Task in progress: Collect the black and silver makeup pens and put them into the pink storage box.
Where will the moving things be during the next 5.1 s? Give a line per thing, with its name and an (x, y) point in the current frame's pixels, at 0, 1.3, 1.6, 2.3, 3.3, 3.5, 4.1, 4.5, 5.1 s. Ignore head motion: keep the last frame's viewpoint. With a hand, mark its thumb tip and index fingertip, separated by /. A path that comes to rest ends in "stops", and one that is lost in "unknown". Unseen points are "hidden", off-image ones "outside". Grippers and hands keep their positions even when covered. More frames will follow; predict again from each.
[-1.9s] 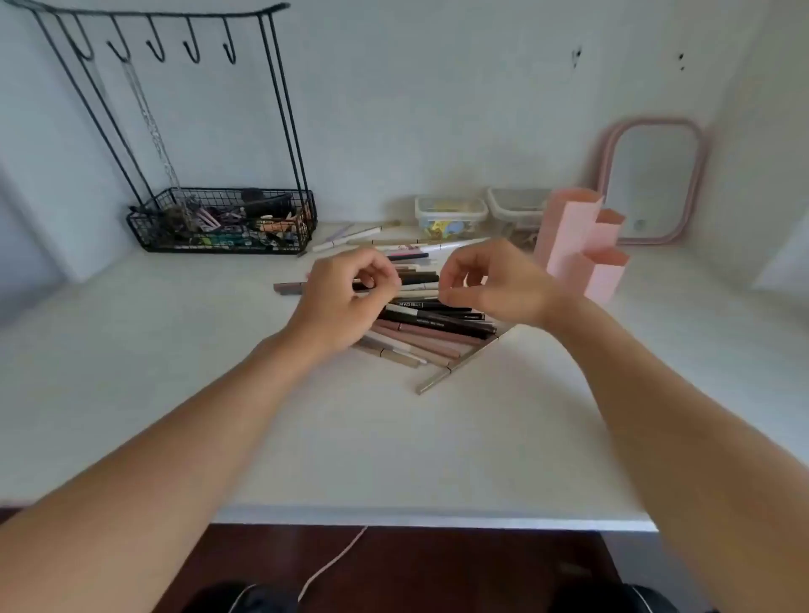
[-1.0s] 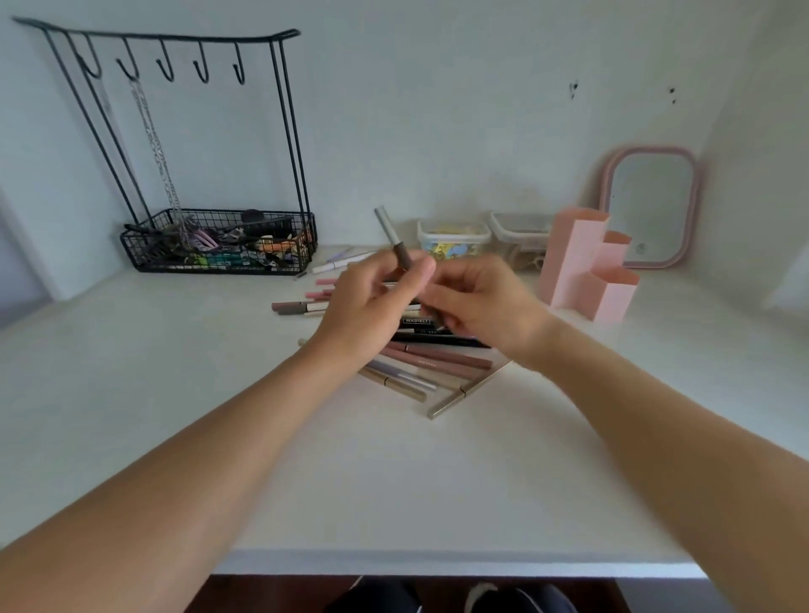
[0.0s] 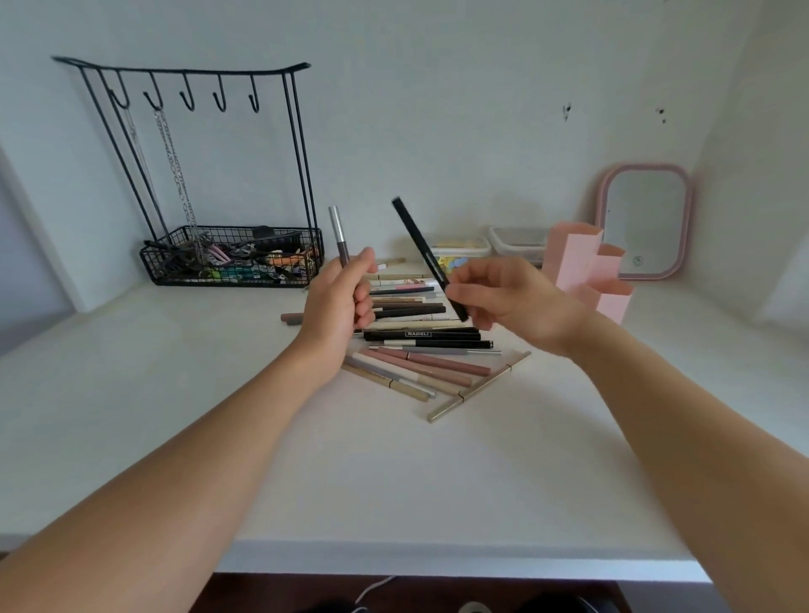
bunch of black and silver makeup pens: (344, 257) (338, 255) (385, 266) (335, 255) (378, 271) (332, 257) (338, 260) (379, 273) (336, 262)
left hand: (371, 254)/(374, 272) (364, 253)/(363, 288) (418, 263)/(405, 301) (364, 253)/(352, 295) (399, 280)/(392, 308) (358, 259)/(360, 282) (376, 264)/(352, 296) (422, 283)/(409, 297) (378, 264)/(355, 294)
right hand: (449, 293)/(454, 302) (443, 306)/(451, 308) (411, 282)/(418, 281) (451, 336)/(450, 332) (389, 319)/(395, 320) (431, 314)/(434, 309) (454, 300)/(456, 304) (391, 315)/(391, 311) (461, 358)/(454, 355)

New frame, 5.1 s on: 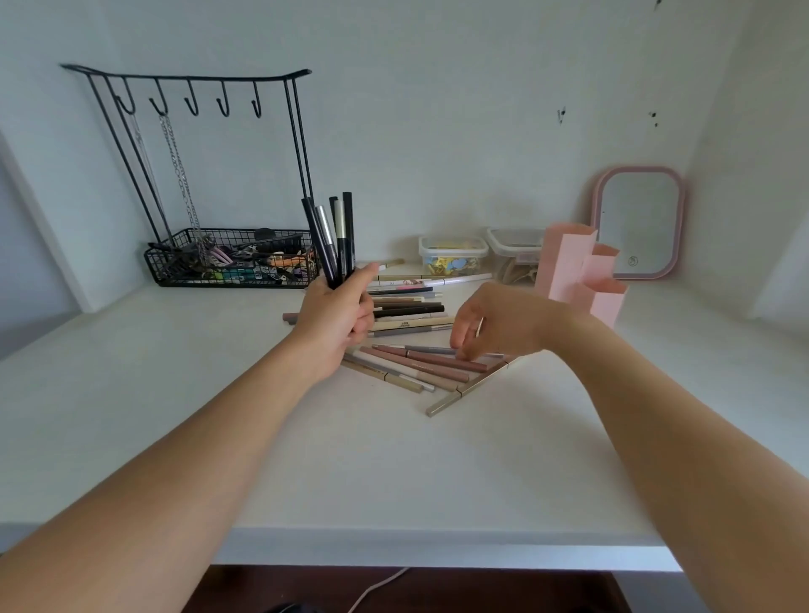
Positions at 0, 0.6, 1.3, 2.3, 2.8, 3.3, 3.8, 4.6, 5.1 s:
bunch of black and silver makeup pens: (336, 262) (375, 270) (332, 257) (368, 271) (327, 262) (382, 272) (334, 260) (363, 266) (355, 264)
left hand: (378, 264)/(355, 293) (426, 280)/(397, 306) (371, 257)/(357, 287) (407, 289)/(404, 299) (371, 260)/(356, 290) (435, 309)/(412, 309) (380, 263)/(360, 284) (424, 293)/(398, 294) (393, 278)/(386, 279)
right hand: (459, 356)/(452, 352) (402, 299)/(398, 302) (439, 360)/(443, 354) (405, 284)/(410, 300) (438, 348)/(441, 356) (407, 292)/(403, 296) (435, 317)/(434, 307) (407, 292)/(407, 296) (419, 294)/(424, 297)

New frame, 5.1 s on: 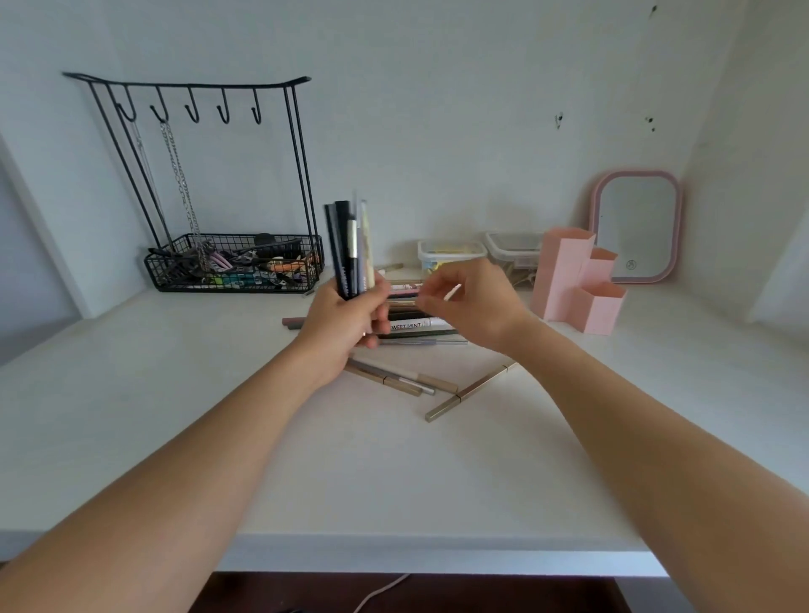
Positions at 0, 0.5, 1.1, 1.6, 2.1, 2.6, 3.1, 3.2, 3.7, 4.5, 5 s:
bunch of black and silver makeup pens: (354, 269) (329, 267) (374, 275) (375, 276) (338, 266) (339, 267) (355, 271) (366, 272) (342, 268) (350, 267) (355, 270)
left hand: (392, 283)/(385, 284) (377, 270)/(362, 286) (417, 283)/(409, 300) (408, 288)/(402, 317) (379, 275)/(371, 286) (378, 274)/(370, 286) (394, 271)/(392, 293) (408, 279)/(398, 299) (383, 273)/(380, 287) (392, 262)/(387, 282) (387, 278)/(382, 285)
right hand: (417, 299)/(423, 302) (443, 328)/(442, 334) (397, 307)/(391, 305) (396, 318)/(391, 321) (437, 314)/(440, 314) (445, 337)/(444, 340) (411, 303)/(409, 314) (400, 312)/(398, 319) (423, 320)/(417, 295) (401, 307)/(400, 303) (400, 310)/(393, 306)

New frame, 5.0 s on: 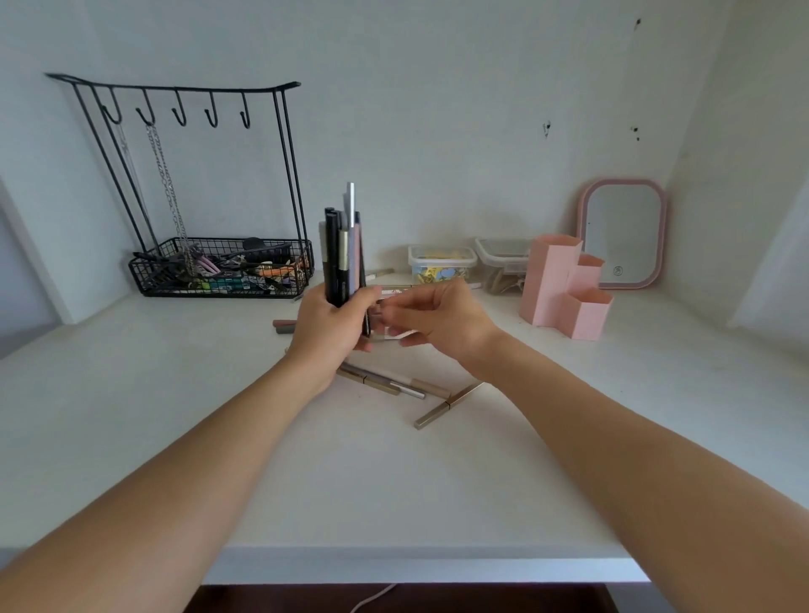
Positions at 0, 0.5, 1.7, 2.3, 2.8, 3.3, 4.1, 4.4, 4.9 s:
bunch of black and silver makeup pens: (344, 276) (321, 270) (317, 271) (330, 271) (343, 275) (305, 271) (362, 276) (429, 258) (654, 276)
left hand: (376, 284)/(372, 291) (368, 270)/(354, 291) (366, 284)/(360, 291) (387, 273)/(376, 287) (387, 295)/(374, 303) (350, 278)/(350, 282) (408, 287)/(398, 305) (448, 299)/(443, 308) (602, 350)/(562, 293)
right hand: (389, 316)/(383, 312) (429, 338)/(429, 335) (416, 334)/(412, 322) (395, 307)/(392, 312) (395, 307)/(385, 297) (430, 325)/(424, 313) (393, 319)/(388, 319) (407, 261)/(413, 267) (613, 279)/(610, 275)

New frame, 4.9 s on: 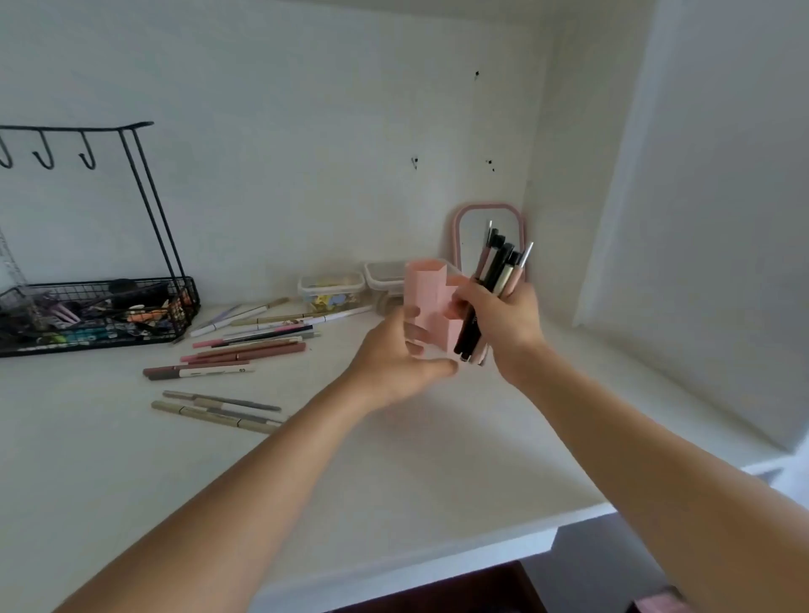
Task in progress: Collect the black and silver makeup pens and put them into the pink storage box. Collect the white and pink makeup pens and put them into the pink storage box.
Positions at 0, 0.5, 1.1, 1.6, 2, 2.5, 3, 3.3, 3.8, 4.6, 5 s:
bunch of black and silver makeup pens: (489, 298) (468, 336) (480, 256) (470, 291) (461, 291) stops
pile of pink and white makeup pens: (247, 339) (247, 339) (247, 339) (247, 339) (247, 339) (247, 339) (247, 339) (213, 346) (218, 379) (270, 385) (270, 385)
left hand: (458, 365)/(428, 316) (406, 342)/(394, 281) (419, 355)/(406, 281) (421, 354)/(408, 284) (375, 316)/(381, 306) (212, 360)/(222, 352) (215, 343)/(196, 327) (206, 342)/(197, 321) (230, 351)/(205, 328) (253, 361)/(249, 342) (242, 333)/(238, 327)
right hand: (462, 302)/(459, 299) (455, 349)/(452, 336) (458, 255)/(466, 250) (433, 283)/(445, 282) (479, 232)/(503, 233) (282, 346)/(277, 332) (258, 324)/(258, 300) (211, 317)/(215, 309) (238, 349)/(261, 345) (371, 341)/(365, 338) (334, 319)/(330, 298)

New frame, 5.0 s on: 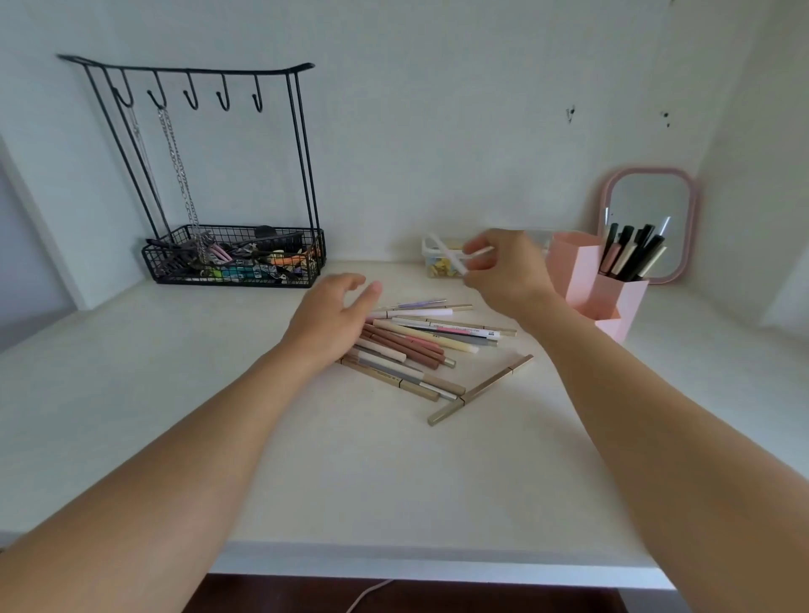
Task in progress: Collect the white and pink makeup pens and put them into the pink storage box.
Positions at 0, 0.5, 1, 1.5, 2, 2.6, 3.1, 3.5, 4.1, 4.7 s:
bunch of white and pale makeup pens: (455, 260) (358, 257) (319, 251) (342, 252) (309, 241) (322, 238) (364, 242) (320, 240) (327, 250) (354, 256)
left hand: (379, 283)/(370, 279) (373, 255)/(400, 264) (327, 268)/(343, 275) (375, 249)/(365, 268) (321, 247)/(330, 275) (347, 245)/(351, 265) (387, 254)/(388, 282) (338, 248)/(345, 277) (343, 258)/(344, 283) (372, 259)/(366, 298)
right hand: (470, 280)/(466, 258) (395, 296)/(396, 275) (472, 310)/(462, 308) (407, 291)/(407, 285) (412, 279)/(404, 254) (396, 261)/(391, 266) (374, 294)/(385, 285) (442, 298)/(440, 288) (441, 312)/(446, 320) (369, 310)/(376, 311)

